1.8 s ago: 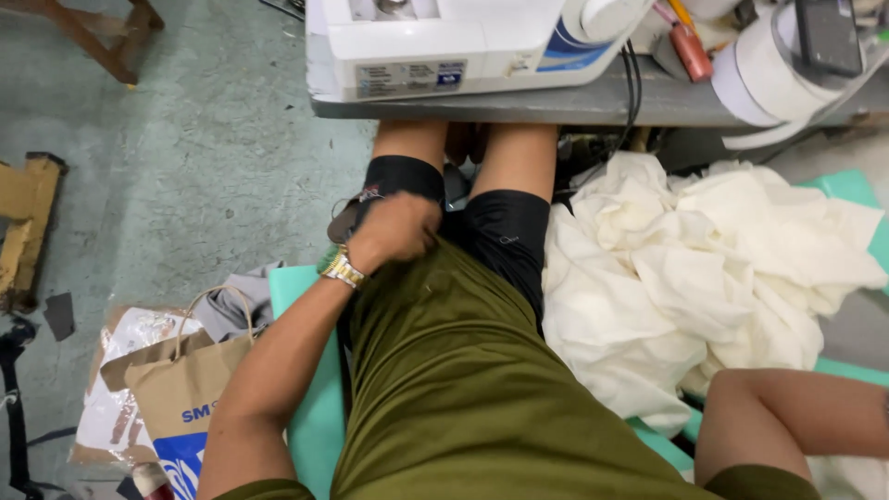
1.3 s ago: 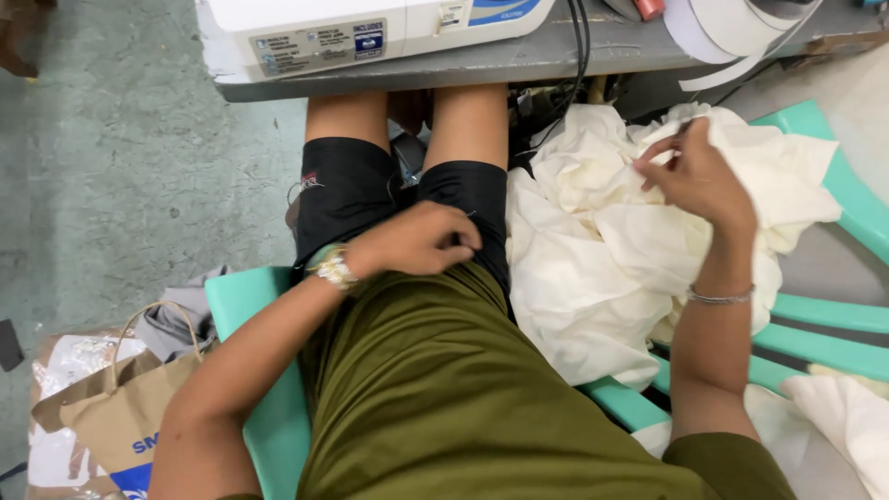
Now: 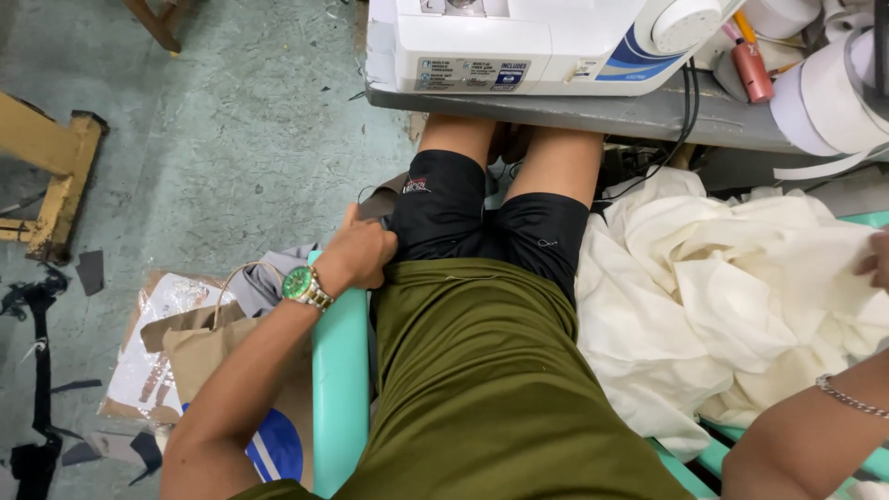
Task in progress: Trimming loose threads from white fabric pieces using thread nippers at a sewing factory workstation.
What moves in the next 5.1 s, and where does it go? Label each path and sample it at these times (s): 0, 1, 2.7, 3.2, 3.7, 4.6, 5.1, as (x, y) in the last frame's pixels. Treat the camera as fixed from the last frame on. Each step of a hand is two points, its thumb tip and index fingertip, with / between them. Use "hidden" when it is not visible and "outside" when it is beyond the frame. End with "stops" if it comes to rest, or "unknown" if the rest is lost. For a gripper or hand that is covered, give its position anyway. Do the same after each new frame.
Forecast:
white shirt with blue and yellow logo: (778, 278) (800, 270) hidden outside (647, 247) (563, 247) (581, 252)
dark red thread nippers: hidden outside hidden hidden hidden (591, 254) (748, 275)
left hand: (368, 270)/(372, 265) (479, 260)/(487, 244) (517, 245)/(521, 242) (721, 283)/(681, 268) (456, 205)/(450, 217) (410, 216)/(421, 212) (437, 247)/(421, 248)
right hand: (871, 229)/(865, 229) (870, 260)/outside unknown

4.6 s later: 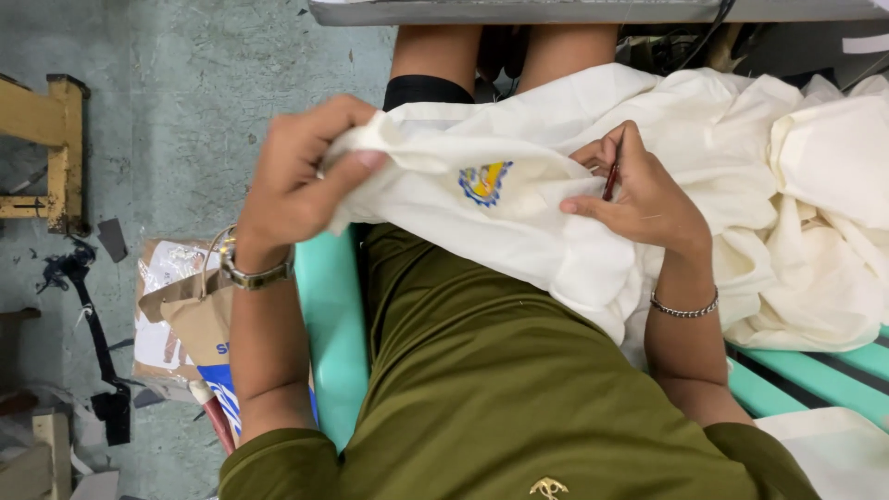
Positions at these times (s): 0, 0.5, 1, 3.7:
white shirt with blue and yellow logo: (556, 181) (595, 181) (624, 173) (623, 156)
dark red thread nippers: (613, 174) (810, 181) (860, 177) hidden
left hand: (382, 153)/(396, 146) (427, 185)/(411, 187) (424, 170)/(430, 168) (421, 188)/(446, 180)
right hand: (568, 201)/(609, 162) (741, 182)/(808, 164) (826, 162)/(839, 149) unknown

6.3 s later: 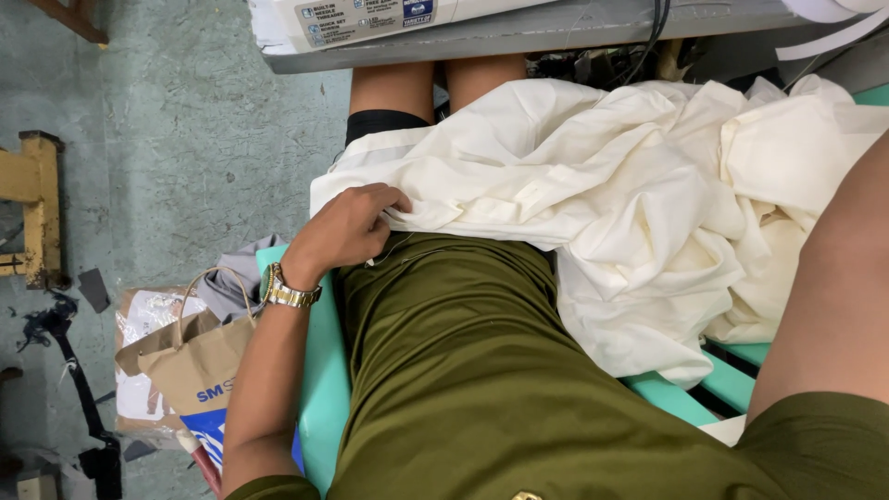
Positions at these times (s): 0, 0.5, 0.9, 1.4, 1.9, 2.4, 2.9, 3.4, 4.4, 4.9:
white shirt with blue and yellow logo: (569, 174) (573, 174) (575, 174) (573, 172) (572, 174) (575, 174) (567, 168) (498, 182) (492, 172) (485, 171)
dark red thread nippers: hidden hidden hidden hidden hidden hidden hidden (563, 172) (487, 228) (487, 238)
left hand: (379, 222)/(404, 213) (380, 221)/(404, 213) (378, 221)/(403, 212) (376, 221)/(401, 212) (376, 222)/(401, 214) (374, 215)/(398, 198) (373, 188)/(387, 184) (399, 225)/(405, 225) (397, 201)/(405, 168) (419, 219)/(420, 208)

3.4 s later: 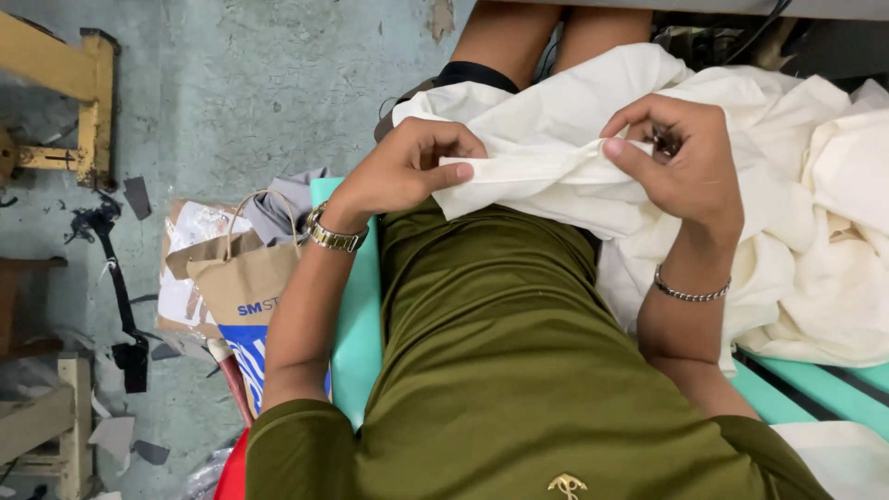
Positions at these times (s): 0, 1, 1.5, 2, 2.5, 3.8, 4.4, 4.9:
white shirt with blue and yellow logo: (590, 139) (592, 124) (585, 122) (572, 118) (583, 121) (576, 122) stops
dark red thread nippers: (664, 139) (570, 185) (566, 197) (605, 169) (534, 189) (539, 183) (536, 195) (537, 197)
left hand: (475, 169)/(481, 170) (481, 141)/(497, 106) (500, 165)/(503, 153) (513, 185)/(514, 191) (504, 145)/(501, 162) (500, 145)/(492, 160) (497, 153)/(491, 159) (497, 152)/(491, 158)
right hand: (603, 141)/(609, 140) (516, 162)/(517, 162) (522, 180)/(522, 198) (557, 156)/(555, 170) (510, 184)/(519, 175) (516, 171)/(531, 175) (509, 181)/(519, 197) (508, 180)/(528, 187)

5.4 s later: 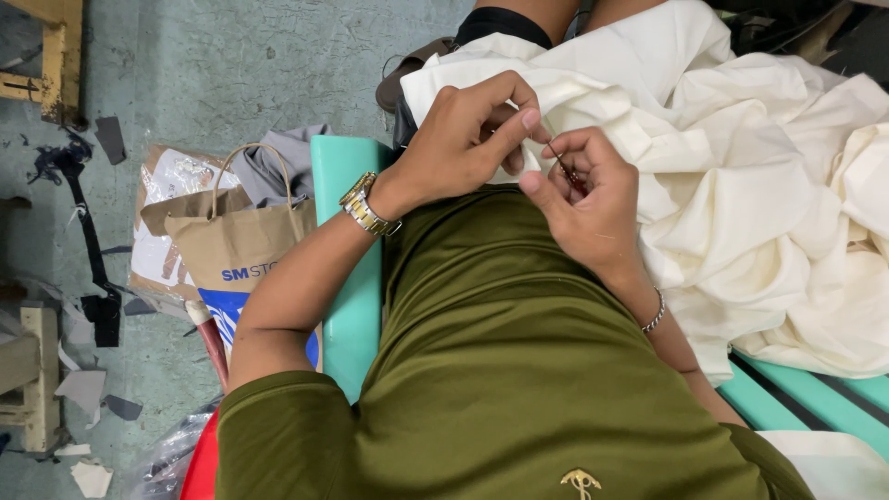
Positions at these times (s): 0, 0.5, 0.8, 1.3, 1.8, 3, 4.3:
dark red thread nippers: (569, 174) (583, 163) (552, 189) (568, 187) (612, 154) (606, 187) (606, 188)
left hand: (538, 116)/(526, 126) (415, 6)/(423, 21) (394, 2)/(400, 39) (478, 75)/(474, 56) (513, 141)/(521, 151) (535, 151)/(557, 157) (543, 167)/(568, 168)
right hand: (531, 164)/(550, 160) (554, 149)/(552, 162) (518, 183)/(518, 188) (530, 168)/(561, 142) (570, 144)/(596, 111) (587, 170)/(613, 146) (586, 173)/(616, 148)

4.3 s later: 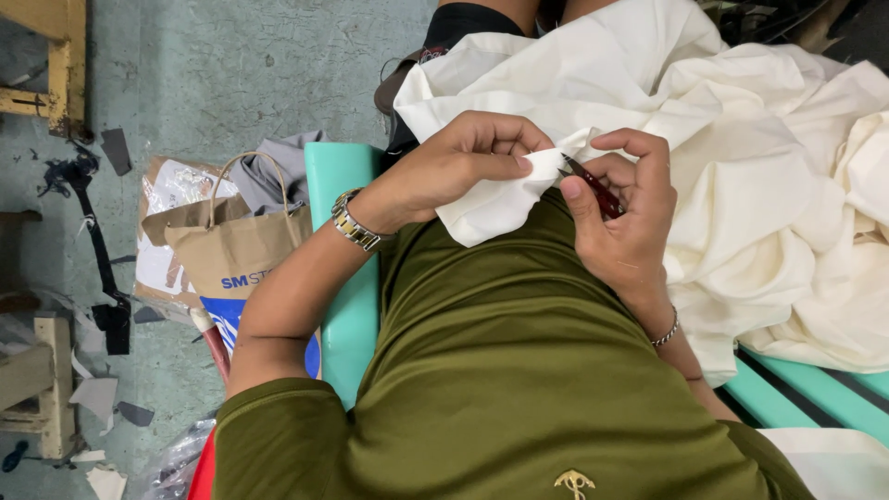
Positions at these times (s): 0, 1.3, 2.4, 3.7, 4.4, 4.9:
dark red thread nippers: (594, 187) (659, 194) (618, 183) (604, 191) (622, 187) (610, 178)
left hand: (531, 168)/(556, 168) (493, 129)/(485, 138) (562, 167)/(568, 170) (566, 184)/(568, 182) (550, 168)/(566, 161) (549, 172)/(563, 165)
right hand: (574, 173)/(603, 147) (585, 182)/(620, 174) (586, 164)/(600, 154) (567, 175)/(582, 165) (612, 174)/(603, 164) (599, 167)/(593, 162)

